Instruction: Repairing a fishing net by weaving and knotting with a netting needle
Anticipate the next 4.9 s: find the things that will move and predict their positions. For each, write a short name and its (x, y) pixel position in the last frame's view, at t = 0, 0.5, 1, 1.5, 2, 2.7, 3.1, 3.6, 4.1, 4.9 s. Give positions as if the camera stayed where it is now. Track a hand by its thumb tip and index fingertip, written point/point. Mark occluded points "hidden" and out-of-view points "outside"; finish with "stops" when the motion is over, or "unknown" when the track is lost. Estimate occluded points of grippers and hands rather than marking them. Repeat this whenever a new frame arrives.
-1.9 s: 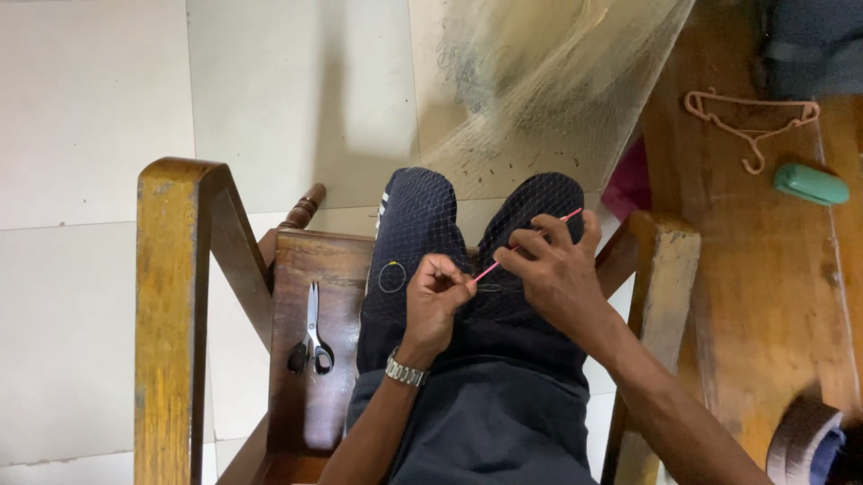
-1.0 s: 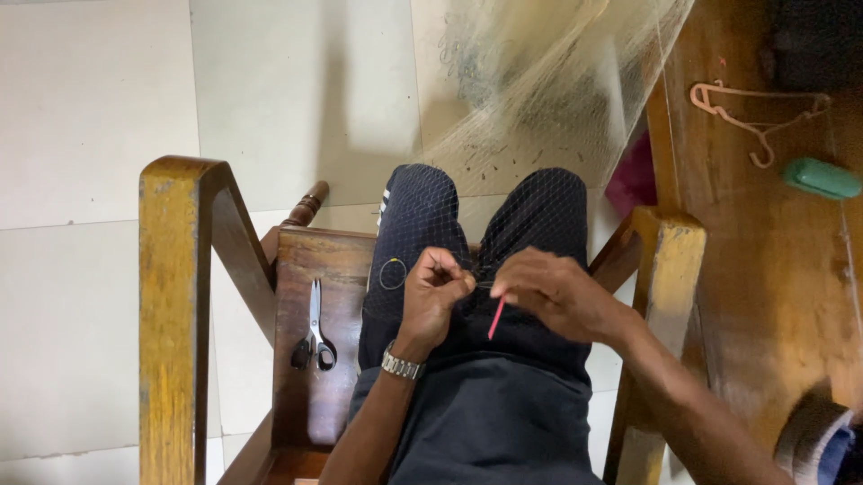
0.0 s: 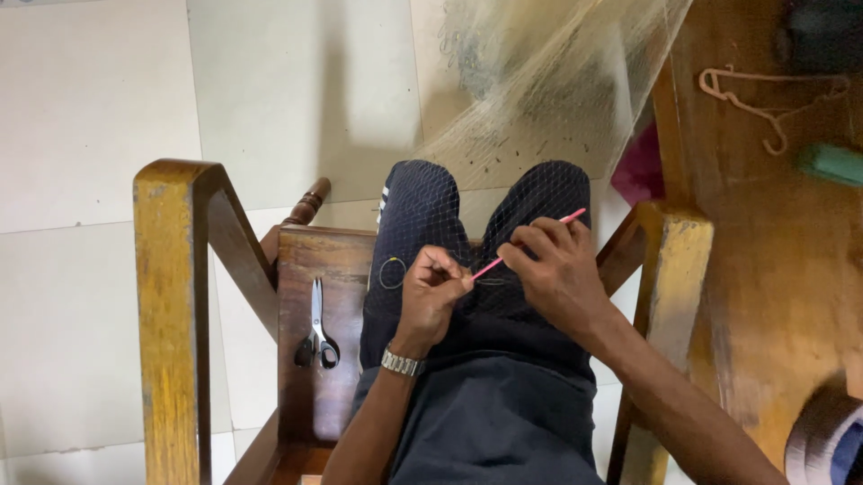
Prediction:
pink netting needle: (529, 245) (525, 242) (522, 236) (503, 237) (495, 286) (439, 428) (404, 443) (379, 408) (356, 390) (451, 404)
translucent fishing net: (526, 119) (525, 123) (523, 124) (524, 125) (523, 123) (520, 122) (517, 123) (513, 121) (507, 120) (505, 120)
left hand: (473, 281)/(448, 270) (471, 283)/(446, 267) (471, 283)/(448, 268) (476, 290)/(459, 269) (471, 288)/(453, 265) (464, 297)/(445, 283) (462, 307)/(441, 296) (454, 304)/(435, 293) (453, 308)/(444, 294) (466, 292)/(455, 276)
right hand: (511, 253)/(505, 257) (508, 252)/(500, 255) (502, 247)/(496, 246) (483, 261)/(484, 262) (482, 304)/(484, 301) (421, 450)/(405, 467) (390, 467)/(370, 466) (366, 421)/(342, 410) (358, 405)/(334, 401) (441, 416)/(414, 410)

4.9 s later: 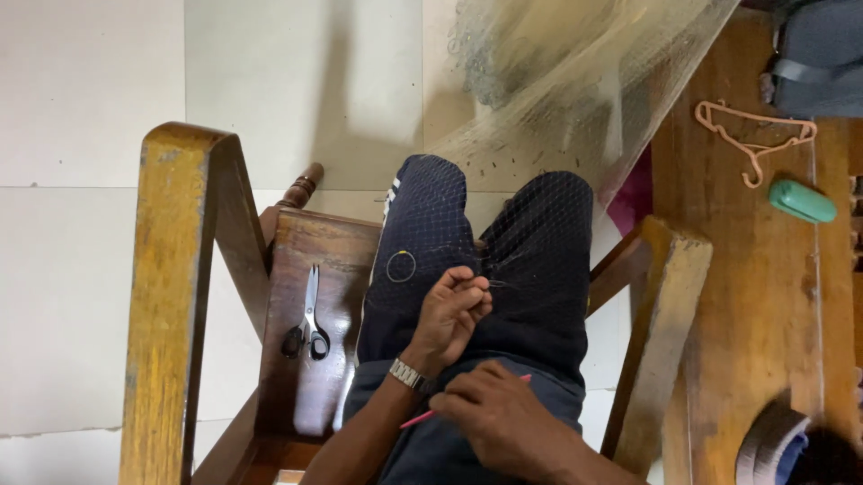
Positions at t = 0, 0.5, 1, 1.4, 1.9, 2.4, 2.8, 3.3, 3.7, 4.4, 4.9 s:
pink netting needle: (465, 401) (455, 390) (402, 333) (559, 271) (537, 280) (533, 287) (536, 290) (502, 268) (427, 389) (506, 339) (529, 365)
translucent fishing net: (534, 125) (548, 126) (555, 126) (555, 128) (559, 129) (554, 129) (555, 129) (554, 128) (554, 129) (558, 130) (572, 132)
left hand: (478, 291)/(467, 275) (473, 286)/(463, 263) (468, 279)/(470, 276) (480, 261)/(478, 265) (473, 256)/(472, 259) (463, 255)/(466, 259) (469, 255)/(469, 258) (476, 259)/(472, 260) (460, 259)/(464, 263) (490, 281)/(489, 265) (500, 283)/(491, 275)
right hand: (454, 413)/(429, 405) (447, 400)/(420, 394) (387, 347)/(375, 337) (541, 272)/(530, 274) (527, 276)/(518, 271) (524, 281)/(516, 275) (530, 284)/(523, 280) (484, 266)/(488, 254) (422, 404)/(406, 403) (472, 355)/(466, 359) (520, 353)/(512, 350)

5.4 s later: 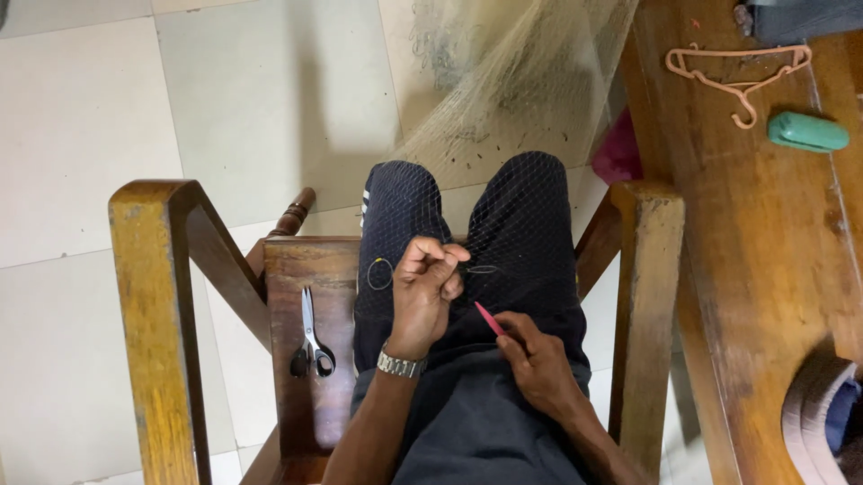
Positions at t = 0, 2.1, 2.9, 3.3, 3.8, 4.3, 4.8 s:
pink netting needle: (512, 342) hidden (506, 270) (509, 270) (498, 263) (444, 278) (354, 294)
translucent fishing net: (506, 113) (494, 112) (496, 114) (490, 113) (488, 110) (497, 116) (504, 115)
left hand: (453, 256)/(439, 262) (455, 281)/(447, 264) (445, 273)/(442, 263) (441, 269)/(444, 263) (438, 269)/(443, 261) (445, 279)/(445, 273) (448, 279)/(443, 276)
right hand: (500, 340)/(496, 319) outside (510, 275)/(499, 272) (513, 269)/(503, 271) (502, 265)/(490, 265) (444, 283)/(433, 267) (263, 426)/(253, 428)

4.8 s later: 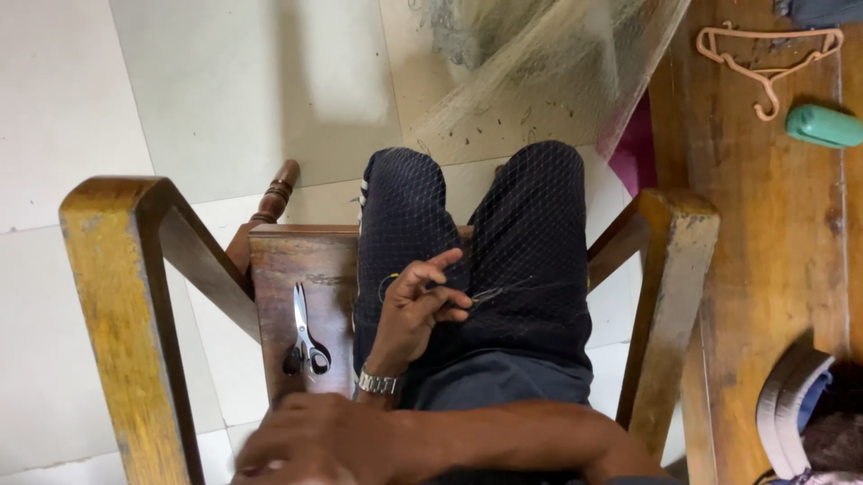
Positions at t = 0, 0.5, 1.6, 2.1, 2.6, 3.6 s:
pink netting needle: (350, 325) (149, 401) (157, 465) (450, 232) (515, 308) (510, 303)
left hand: (449, 288)/(444, 285) (451, 300)/(442, 288) (470, 301)/(451, 293) (464, 301)/(445, 294) stops
right hand: (251, 483)/(239, 481) (190, 369)/(165, 371) (227, 442)/(165, 450) (459, 245)/(472, 252) (523, 313)/(507, 305) (514, 302)/(501, 294)

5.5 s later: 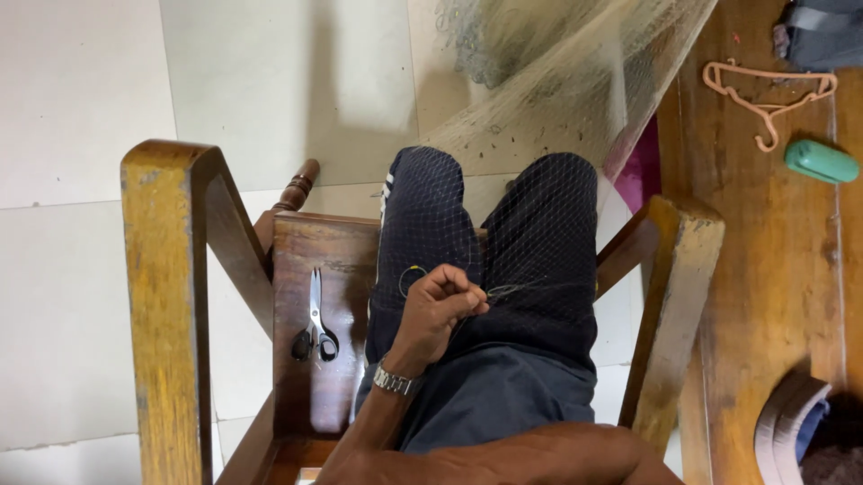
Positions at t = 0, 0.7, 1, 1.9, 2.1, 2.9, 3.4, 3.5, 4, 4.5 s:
pink netting needle: hidden hidden (536, 244) (527, 300) (516, 297) (373, 403) (353, 479) outside (324, 358) (475, 236)
translucent fishing net: (535, 115) (532, 121) (532, 124) (531, 122) (530, 122) (535, 121) (556, 119) (556, 119) (538, 118) (547, 114)
left hand: (477, 299)/(466, 290) (472, 300)/(469, 300) (477, 293)/(470, 285) (473, 292)/(465, 282) (473, 293)/(465, 283) (464, 289)/(470, 285) (447, 266)/(439, 261) (424, 269)/(418, 267) (479, 337)/(479, 309) (488, 331)/(484, 342)

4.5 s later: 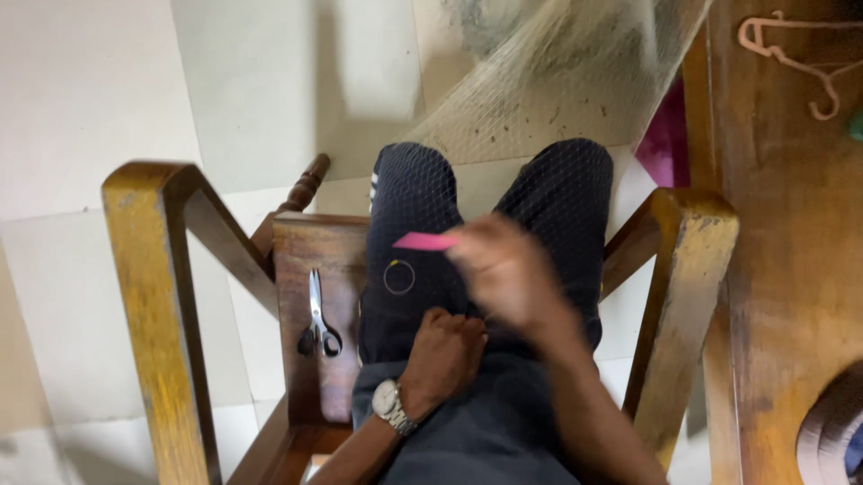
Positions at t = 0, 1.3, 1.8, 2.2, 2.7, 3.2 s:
pink netting needle: (452, 242) (497, 270) (446, 299) (391, 444) (417, 228) (429, 119)
translucent fishing net: (537, 102) (519, 108) (514, 108) (522, 108) (542, 107) (544, 97)
left hand: (482, 334)/(479, 344) (479, 340)/(478, 337) (472, 345)/(477, 341) (473, 344)/(478, 337) (478, 312)/(476, 290) (471, 294)/(468, 290)
right hand: (459, 258)/(444, 250) (497, 266)/(485, 271) (450, 301)/(428, 297) (441, 375)/(434, 389) (415, 244)/(409, 259) (434, 125)/(409, 108)

